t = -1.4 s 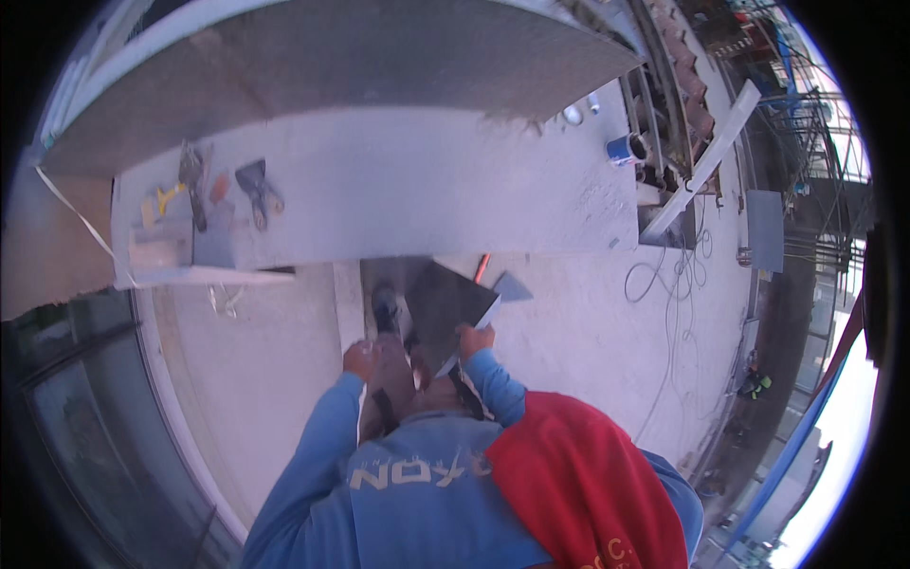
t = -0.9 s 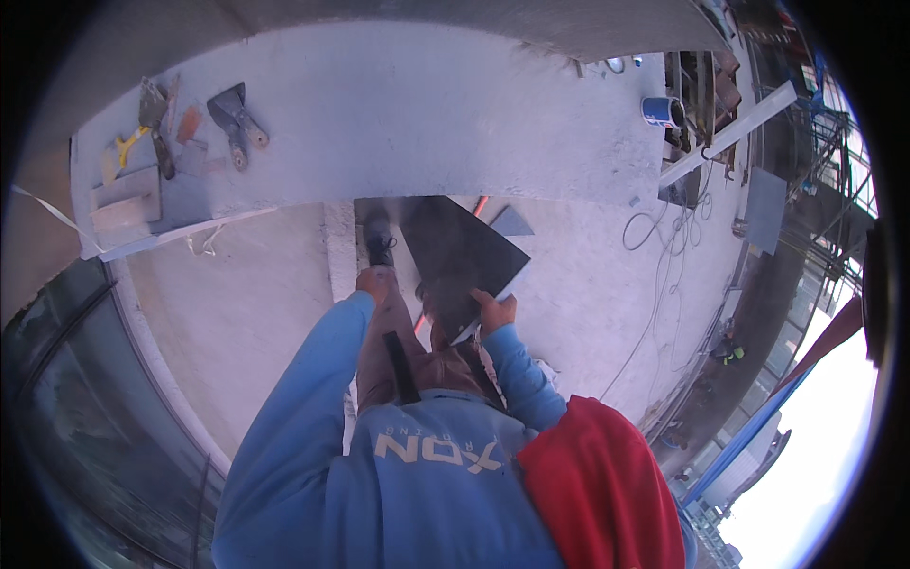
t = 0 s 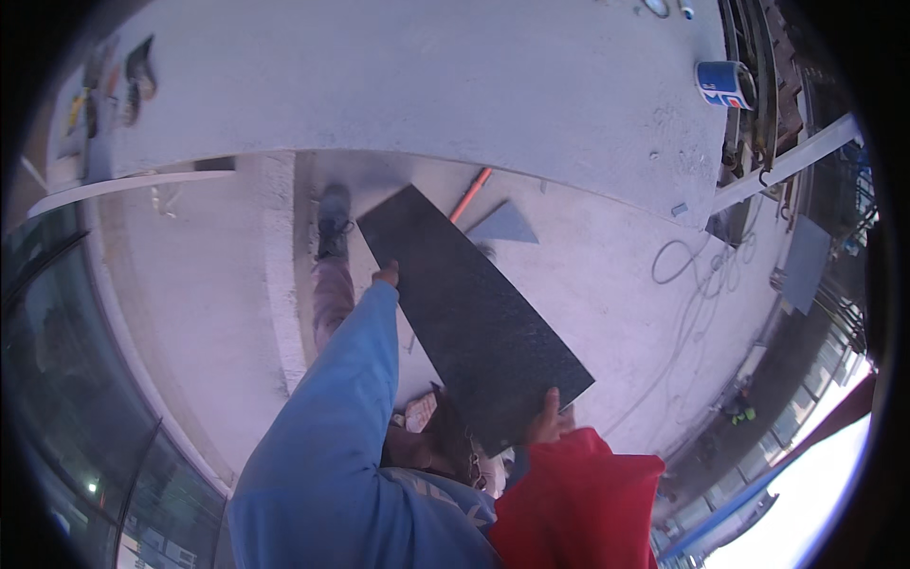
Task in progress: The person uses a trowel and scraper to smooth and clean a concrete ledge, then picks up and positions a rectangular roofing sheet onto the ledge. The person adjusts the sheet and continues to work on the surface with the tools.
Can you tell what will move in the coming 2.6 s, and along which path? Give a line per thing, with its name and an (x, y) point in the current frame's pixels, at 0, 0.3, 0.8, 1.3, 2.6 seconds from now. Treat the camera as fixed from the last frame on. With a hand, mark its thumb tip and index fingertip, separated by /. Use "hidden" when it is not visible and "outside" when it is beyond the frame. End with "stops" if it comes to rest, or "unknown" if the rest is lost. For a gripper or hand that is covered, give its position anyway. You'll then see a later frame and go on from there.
dark grey rectangular slab: (469, 313) (495, 338) (475, 328) (456, 147) (418, 75)
left hand: (395, 257)/(384, 277) (390, 311)/(389, 327) (325, 371)/(346, 358) (259, 165)/(299, 202) (308, 296)/(315, 296)
right hand: (549, 389)/(549, 386) (635, 413)/(633, 404) (722, 429)/(716, 403) (784, 240)/(764, 208) (641, 58)/(637, 73)

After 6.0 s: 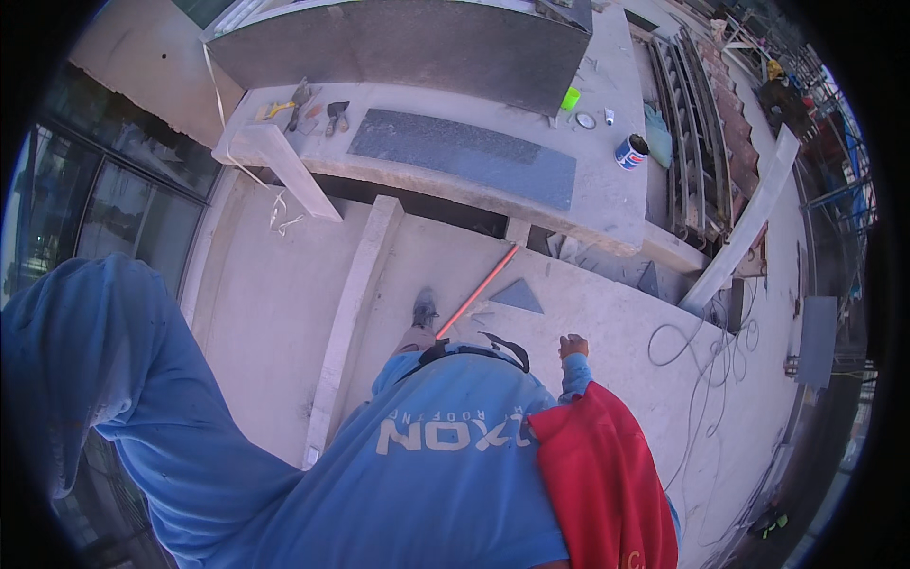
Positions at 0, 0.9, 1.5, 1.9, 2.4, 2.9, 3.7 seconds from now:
right hand: (557, 338)/(563, 338) (551, 338)/(556, 333) (484, 124)/(506, 103) (445, 235)/(461, 209) (532, 373)/(537, 367) (566, 456)/(575, 452) (574, 474)/(569, 477)

